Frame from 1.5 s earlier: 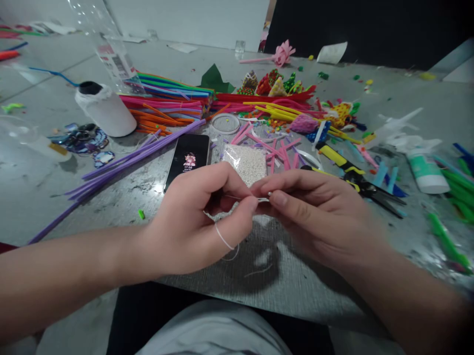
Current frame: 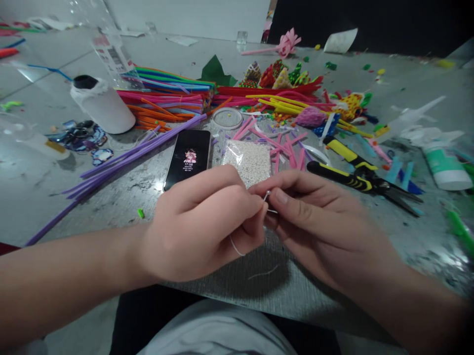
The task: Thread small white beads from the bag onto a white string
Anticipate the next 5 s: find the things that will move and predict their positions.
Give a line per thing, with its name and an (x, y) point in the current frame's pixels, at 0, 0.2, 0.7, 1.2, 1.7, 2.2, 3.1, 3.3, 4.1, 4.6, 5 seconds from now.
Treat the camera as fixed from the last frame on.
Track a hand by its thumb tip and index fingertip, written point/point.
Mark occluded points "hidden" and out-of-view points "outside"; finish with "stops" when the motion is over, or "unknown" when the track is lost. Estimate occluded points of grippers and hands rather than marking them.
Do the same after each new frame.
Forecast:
white beaded string: (236, 248) (237, 247) (227, 227) (236, 222) (239, 221) (237, 221) (231, 225) (234, 229) (230, 223) (238, 217) (234, 222)
left hand: (256, 209)/(247, 229) (256, 208)/(244, 230) (266, 193)/(251, 204) (275, 196)/(260, 207) (271, 191)/(265, 188) (279, 190)/(263, 194) (280, 188)/(265, 198) (279, 188)/(264, 199) (271, 178)/(262, 193) (285, 193)/(259, 203) (267, 183)/(256, 199)
right hand: (267, 191)/(263, 190) (265, 191)/(265, 192) (297, 187)/(300, 190) (274, 186)/(269, 188) (269, 176)/(263, 177) (271, 183)/(267, 186) (268, 187)/(268, 190) (271, 180)/(267, 187) (268, 180)/(258, 186) (270, 178)/(265, 179) (280, 167)/(282, 169)

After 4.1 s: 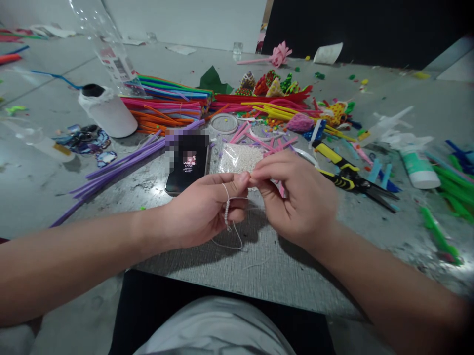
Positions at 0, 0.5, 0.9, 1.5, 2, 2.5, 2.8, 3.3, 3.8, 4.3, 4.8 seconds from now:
white beaded string: (227, 216) (234, 211) (230, 215) (228, 225) (229, 225) (227, 224) (226, 222) (226, 224) (224, 229) stops
small white bead: hidden hidden hidden (261, 184) (260, 186) (258, 188) (258, 188) (260, 191) (260, 196) (262, 199) (262, 200)
left hand: (262, 176)/(254, 190) (273, 189)/(252, 199) (258, 181)/(249, 195) (250, 194)/(249, 201) (253, 198)/(251, 204) (254, 195)/(251, 205) (253, 193)/(252, 202) (257, 197)/(256, 208) (259, 202)/(258, 214) (258, 205)/(258, 213) (256, 206)/(256, 216)
right hand: (259, 178)/(251, 184) (261, 176)/(257, 177) (269, 167)/(271, 169) (259, 186)/(255, 180) (256, 188)/(249, 183) (253, 190)/(250, 184) (253, 191)/(250, 185) (258, 197)/(256, 192) (253, 208)/(259, 195) (260, 204)/(263, 202) (261, 209)/(259, 203)

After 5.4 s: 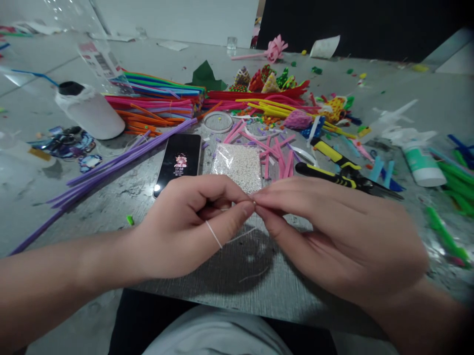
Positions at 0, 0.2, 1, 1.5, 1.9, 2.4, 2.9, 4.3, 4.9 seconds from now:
white beaded string: (216, 237) (216, 235) (216, 235) (224, 237) (221, 235) (213, 237) (225, 203) (222, 230) (223, 230)
left hand: (255, 208)/(250, 221) (255, 207)/(250, 220) (254, 208)/(254, 218) (256, 213)/(254, 224) (256, 204)/(252, 213) (254, 209)/(247, 214) (247, 202)/(237, 205) (262, 198)/(247, 217) (258, 196)/(248, 212)
right hand: (265, 208)/(248, 208) (265, 207)/(251, 203) (265, 205)/(258, 206) (261, 208)/(264, 221) (271, 206)/(274, 212) (328, 151)/(345, 152) unknown

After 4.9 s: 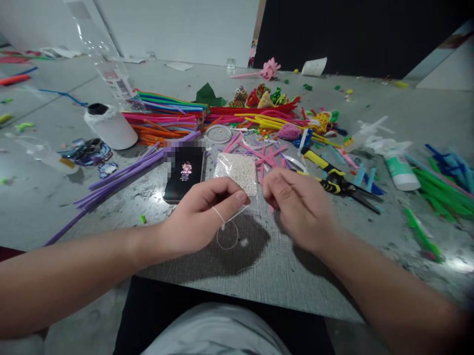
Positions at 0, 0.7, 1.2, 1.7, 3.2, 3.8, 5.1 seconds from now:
white beaded string: (223, 224) (222, 224) (213, 209) (216, 211) (218, 214) (217, 213) (217, 234)
left hand: (251, 196)/(244, 210) (258, 199)/(240, 214) (240, 180)/(231, 196) (243, 184)/(231, 199) (241, 190)/(230, 206) (240, 190)/(230, 205) (241, 198)/(226, 217)
right hand: (265, 181)/(268, 203) (249, 193)/(256, 212) (250, 208)/(250, 205) (249, 202)/(244, 202) (239, 200)/(236, 203) (237, 200)/(235, 198) (242, 209)/(251, 190)

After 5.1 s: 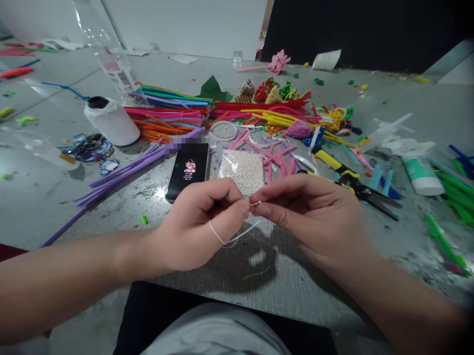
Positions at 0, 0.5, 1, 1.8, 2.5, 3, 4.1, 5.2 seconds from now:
small white bead: (259, 202) (260, 202) (259, 205) (258, 208) (255, 209) stops
left hand: (251, 202)/(233, 223) (249, 204)/(229, 226) (249, 203)/(233, 225) (250, 207)/(232, 229) (247, 209)/(232, 229) (246, 212)/(232, 229) stops
right hand: (252, 215)/(263, 195) (254, 208)/(265, 195) (255, 213)/(266, 198) (253, 217)/(260, 203) (252, 214)/(258, 205) (253, 214)/(254, 203) (258, 213)/(254, 204) (259, 211)/(250, 210)

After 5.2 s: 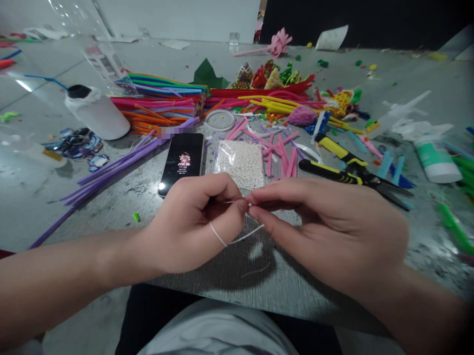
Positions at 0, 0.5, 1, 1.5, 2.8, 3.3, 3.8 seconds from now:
white beaded string: (225, 245) (226, 247) (225, 247) (226, 249) (224, 234) (221, 236) (219, 229)
left hand: (243, 210)/(231, 223) (244, 209)/(236, 225) (243, 207)/(237, 223) (247, 209)/(239, 224) (260, 202)/(248, 216) (255, 204)/(243, 215) (256, 198)/(243, 210)
right hand: (257, 205)/(246, 204) (256, 209)/(244, 207) (260, 207)/(251, 201) (265, 210)/(259, 216) (265, 206)/(256, 208) (272, 201)/(275, 208) (260, 195)/(263, 202)

